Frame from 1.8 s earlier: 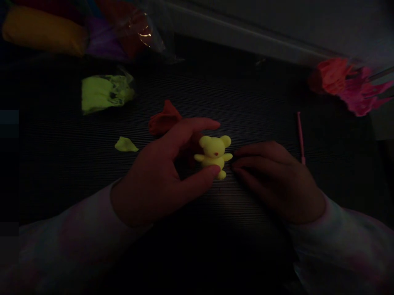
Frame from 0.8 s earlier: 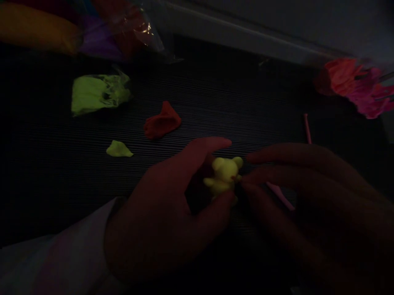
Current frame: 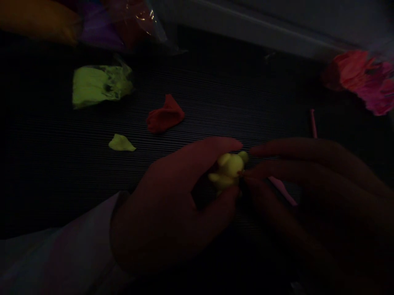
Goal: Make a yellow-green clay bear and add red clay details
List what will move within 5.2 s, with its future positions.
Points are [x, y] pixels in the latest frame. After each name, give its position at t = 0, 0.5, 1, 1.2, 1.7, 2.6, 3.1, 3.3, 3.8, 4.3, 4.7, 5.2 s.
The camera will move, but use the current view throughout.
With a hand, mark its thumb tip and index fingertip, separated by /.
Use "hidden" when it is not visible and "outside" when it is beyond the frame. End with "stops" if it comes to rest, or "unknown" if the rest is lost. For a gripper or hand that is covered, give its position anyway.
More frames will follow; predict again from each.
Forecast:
yellow-green clay bear: [228, 172] [228, 172] [228, 172] [228, 172] [228, 172] [230, 173] [232, 175] stops
left hand: [230, 189]/[240, 147] [230, 187]/[244, 150] [231, 186]/[243, 151] [231, 188]/[244, 151] [232, 188]/[240, 150] [233, 191]/[240, 148] [235, 194]/[242, 150] [233, 194]/[244, 152] [233, 192]/[245, 154] [233, 197]/[248, 157] [233, 195]/[247, 154] [234, 195]/[251, 155]
right hand: [260, 183]/[252, 179] [259, 182]/[247, 176] [259, 182]/[248, 179] [259, 185]/[246, 179] [257, 184]/[249, 177] [258, 184]/[259, 181] [257, 187]/[258, 183] [261, 192]/[261, 181] [262, 191]/[262, 180] [263, 190]/[258, 179] [263, 197]/[263, 182] [261, 194]/[257, 181]

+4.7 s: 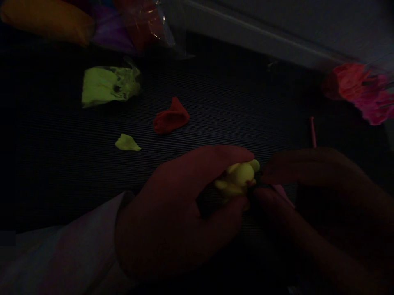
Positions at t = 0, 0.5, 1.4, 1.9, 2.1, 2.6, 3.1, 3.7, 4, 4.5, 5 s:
yellow-green clay bear: [238, 180] [238, 180] [239, 181] [240, 175] [239, 171] [253, 153] [246, 152] [258, 154] [264, 151] [270, 150] [245, 184]
left hand: [238, 197]/[252, 158] [239, 197]/[256, 159] [243, 200]/[254, 158] [237, 196]/[244, 126] [240, 192]/[240, 115] [224, 180]/[231, 174] [231, 200]/[230, 199] [232, 195]/[230, 192] [230, 203]/[225, 201] [238, 199]/[239, 195] [234, 184]/[246, 179]
right hand: [268, 200]/[268, 185] [266, 197]/[262, 184] [264, 190]/[259, 182] [257, 197]/[282, 146] [247, 199]/[258, 144] [258, 167]/[268, 130] [250, 165]/[254, 135] [259, 169]/[270, 133] [264, 168]/[278, 130] [270, 168]/[285, 130] [248, 199]/[252, 160]

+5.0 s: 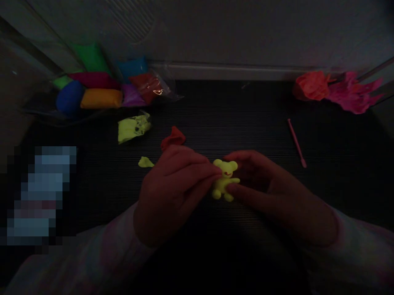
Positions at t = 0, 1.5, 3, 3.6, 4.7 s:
left hand: [215, 180]/[221, 175] [213, 173]/[216, 168] [212, 177]/[217, 173] [209, 179]/[220, 173] [211, 180]/[220, 175]
right hand: [228, 190]/[227, 162] [223, 183]/[224, 158] [226, 188]/[225, 158] stops

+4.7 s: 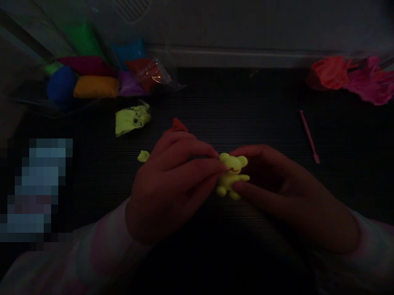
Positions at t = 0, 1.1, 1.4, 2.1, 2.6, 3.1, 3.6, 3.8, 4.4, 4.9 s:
yellow-green clay bear: [231, 175] [233, 177] [233, 177] [230, 177] [228, 173] [227, 174] [232, 155] [235, 143] [218, 135] [233, 131]
left hand: [216, 176]/[226, 171] [222, 177]/[230, 173] [219, 178]/[229, 172] [225, 190]/[237, 146] [229, 179]/[230, 151] [226, 180]/[231, 157] [225, 172]/[219, 128] [224, 169]/[217, 124] [223, 156]/[210, 113] [236, 146]/[227, 114]
right hand: [234, 186]/[229, 159] [234, 188]/[228, 160] [234, 188]/[228, 160] [233, 186]/[228, 156] [234, 183]/[232, 153] [231, 182]/[232, 154] [235, 167]/[240, 139] [236, 154]/[243, 128] [247, 135]/[250, 106] [254, 112]/[245, 104]

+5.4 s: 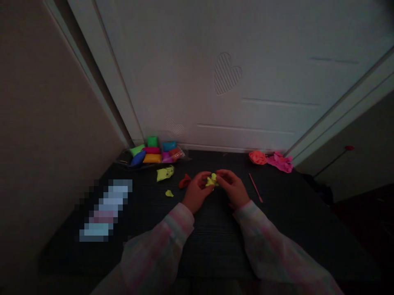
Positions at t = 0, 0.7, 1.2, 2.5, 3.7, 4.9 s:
yellow-green clay bear: [212, 180] [211, 182] [211, 183] [205, 176] [211, 181] [193, 167]
left hand: [215, 187]/[211, 175] [214, 186]/[210, 173] [215, 189]/[212, 177] [206, 181]/[204, 169] [214, 189]/[212, 176] [197, 173]/[191, 160]
right hand: [216, 178]/[217, 173] [222, 180]/[220, 175] [216, 185]/[215, 181] [215, 189]/[213, 185] [216, 186]/[214, 182] [205, 200]/[204, 201]

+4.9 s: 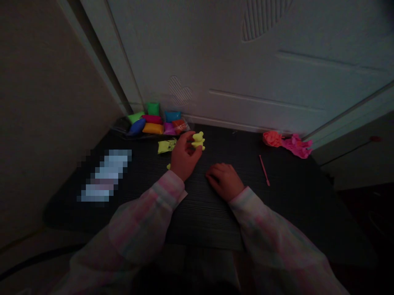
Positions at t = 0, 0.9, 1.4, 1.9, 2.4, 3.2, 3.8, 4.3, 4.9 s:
yellow-green clay bear: [198, 141] [209, 146] [212, 150] [205, 144] [219, 161] stops
left hand: [202, 148]/[196, 133] [208, 153]/[203, 138] [212, 157]/[209, 141] [206, 151]/[202, 136] [217, 167]/[218, 149] [219, 169]/[223, 154] [222, 169]/[223, 149] [221, 165]/[224, 159] [223, 169]/[223, 162]
right hand: [208, 177]/[206, 177] [211, 172]/[209, 173] [210, 171]/[208, 169] [202, 180]/[204, 180] [239, 153]/[238, 149] [242, 148]/[246, 146] [243, 149]/[245, 145] [224, 161]/[223, 153] [227, 157]/[225, 152]

